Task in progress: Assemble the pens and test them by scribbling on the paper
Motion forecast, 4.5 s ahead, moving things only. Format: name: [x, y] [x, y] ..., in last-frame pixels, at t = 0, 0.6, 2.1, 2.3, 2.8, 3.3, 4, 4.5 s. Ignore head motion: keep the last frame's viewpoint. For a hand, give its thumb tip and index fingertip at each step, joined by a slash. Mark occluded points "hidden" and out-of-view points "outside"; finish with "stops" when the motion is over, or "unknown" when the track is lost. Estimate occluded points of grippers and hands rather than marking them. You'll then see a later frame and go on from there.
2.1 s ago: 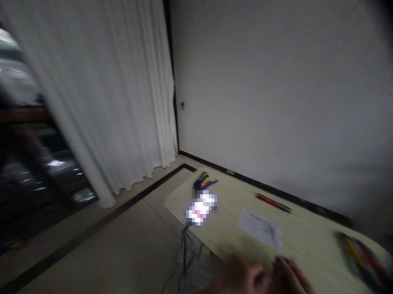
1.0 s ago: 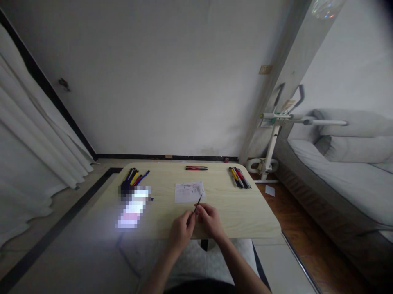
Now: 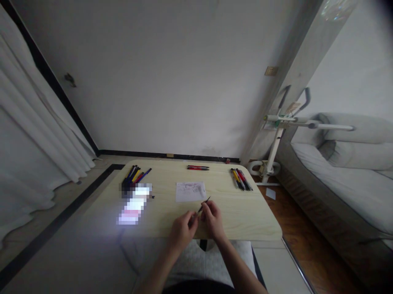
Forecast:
black pen barrel: [205, 203] [213, 202] [211, 192] [202, 188] [197, 187] [198, 190] stops
right hand: [204, 205]/[203, 209] [212, 202]/[211, 208] [210, 195]/[209, 195] [202, 189]/[204, 186] [196, 189]/[197, 187] [208, 194]/[208, 193] [202, 203]/[197, 198] [205, 203]/[202, 199]

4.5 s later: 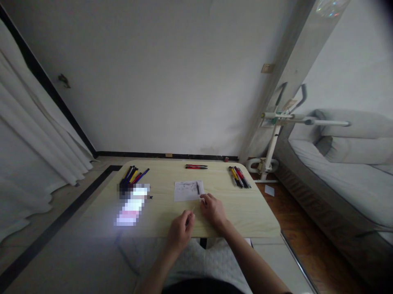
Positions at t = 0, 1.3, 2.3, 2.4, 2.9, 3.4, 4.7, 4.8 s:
thin pen refill with tip: [191, 214] [192, 213] [191, 210] [190, 208] [187, 207] [189, 214] [212, 214] [212, 214]
left hand: [194, 217]/[195, 217] [194, 218]/[195, 219] [194, 215]/[195, 217] [192, 212]/[193, 214] [190, 211]/[190, 213] [194, 215]/[196, 214] [198, 194]/[195, 195] [199, 194]/[196, 195]
right hand: [203, 202]/[200, 197] [200, 201]/[200, 204] [202, 201]/[201, 204] [202, 202]/[201, 205] [202, 202]/[200, 203] [196, 207]/[193, 208] [217, 199]/[215, 207] [217, 199]/[215, 208]

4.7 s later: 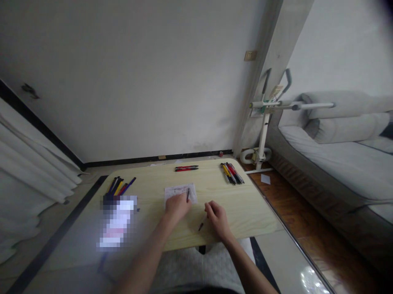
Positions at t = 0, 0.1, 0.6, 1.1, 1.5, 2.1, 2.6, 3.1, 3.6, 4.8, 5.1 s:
thin pen refill with tip: [203, 222] [203, 222] [203, 222] [203, 222] [203, 222] [203, 222] [203, 222] [202, 221] [199, 217] [188, 212] [186, 212]
left hand: [188, 200]/[185, 202] [189, 200]/[187, 201] [189, 202]/[190, 204] [187, 199]/[190, 198] [188, 200]/[191, 198] [189, 200]/[192, 198] [193, 198]/[194, 197] [190, 199]/[193, 197] [184, 212]/[187, 210] [179, 214]/[182, 210] [175, 212]/[178, 210]
right hand: [207, 205]/[206, 213] [207, 205]/[206, 213] [207, 205]/[207, 213] [206, 205]/[207, 214] [206, 205]/[206, 214] [206, 205]/[206, 214] [207, 205]/[206, 214] [206, 205]/[206, 214] [206, 205]/[206, 214] [197, 209]/[197, 210] [196, 211]/[195, 209]

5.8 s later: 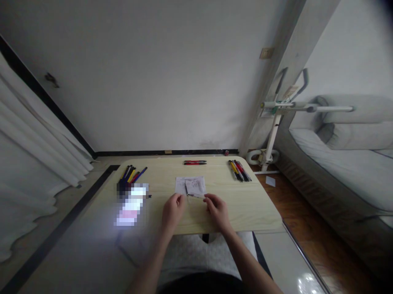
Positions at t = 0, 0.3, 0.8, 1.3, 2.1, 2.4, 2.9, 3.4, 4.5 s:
thin pen refill with tip: [196, 196] [199, 194] [201, 194] [202, 194] [207, 191] [207, 191] [206, 192] [208, 190] [214, 186]
left hand: [185, 196]/[184, 200] [191, 196]/[184, 200] [190, 198]/[185, 198] [194, 195]/[191, 193] [204, 197]/[200, 192] [204, 196]/[202, 190] [202, 194]/[201, 190] [202, 192]/[201, 188] [137, 212]/[138, 206]
right hand: [208, 199]/[205, 197] [211, 198]/[208, 195] [213, 197]/[209, 195] [213, 197]/[210, 194] [218, 194]/[214, 191] [218, 194]/[214, 192] [217, 194]/[214, 192] [220, 192]/[217, 191] [223, 185]/[221, 185]

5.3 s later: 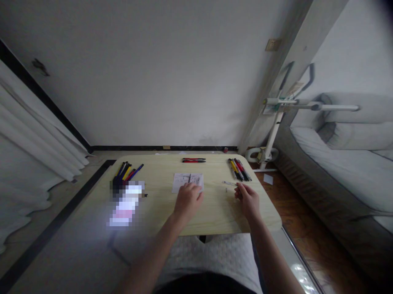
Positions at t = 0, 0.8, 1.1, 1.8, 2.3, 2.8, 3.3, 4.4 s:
black pen barrel: [189, 179] [189, 179] [189, 179] [190, 179] [191, 180] [198, 178] [201, 177] [193, 182]
thin pen refill with tip: [230, 184] [243, 184] [242, 184] [243, 184] [242, 184] [242, 184] [241, 185] [189, 196]
left hand: [202, 193]/[203, 190] [224, 191]/[226, 193] [223, 188]/[226, 188] [195, 181]/[198, 179] [188, 180]/[188, 183] [196, 182]/[196, 186] [198, 181]/[199, 179] [183, 195]/[182, 191]
right hand: [241, 185]/[237, 185] [254, 186]/[249, 187] [253, 187]/[249, 187] [254, 187]/[249, 186] [253, 187]/[249, 187] [252, 187]/[248, 187] [253, 187]/[248, 187] [197, 197]/[194, 192]

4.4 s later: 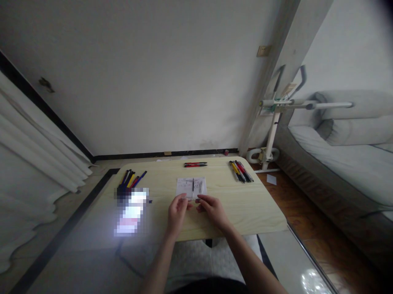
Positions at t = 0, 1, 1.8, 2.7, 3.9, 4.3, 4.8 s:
left hand: [187, 199]/[186, 195] [177, 197]/[173, 193] [179, 212]/[178, 211] [191, 195]/[191, 194] [194, 205]/[196, 202] [193, 205]/[195, 203] [193, 204]/[194, 205]
right hand: [200, 200]/[197, 196] [200, 205]/[197, 202] [202, 204]/[200, 200] [202, 204]/[200, 200] [200, 207]/[196, 203] [199, 207]/[198, 204] [197, 208]/[195, 207]

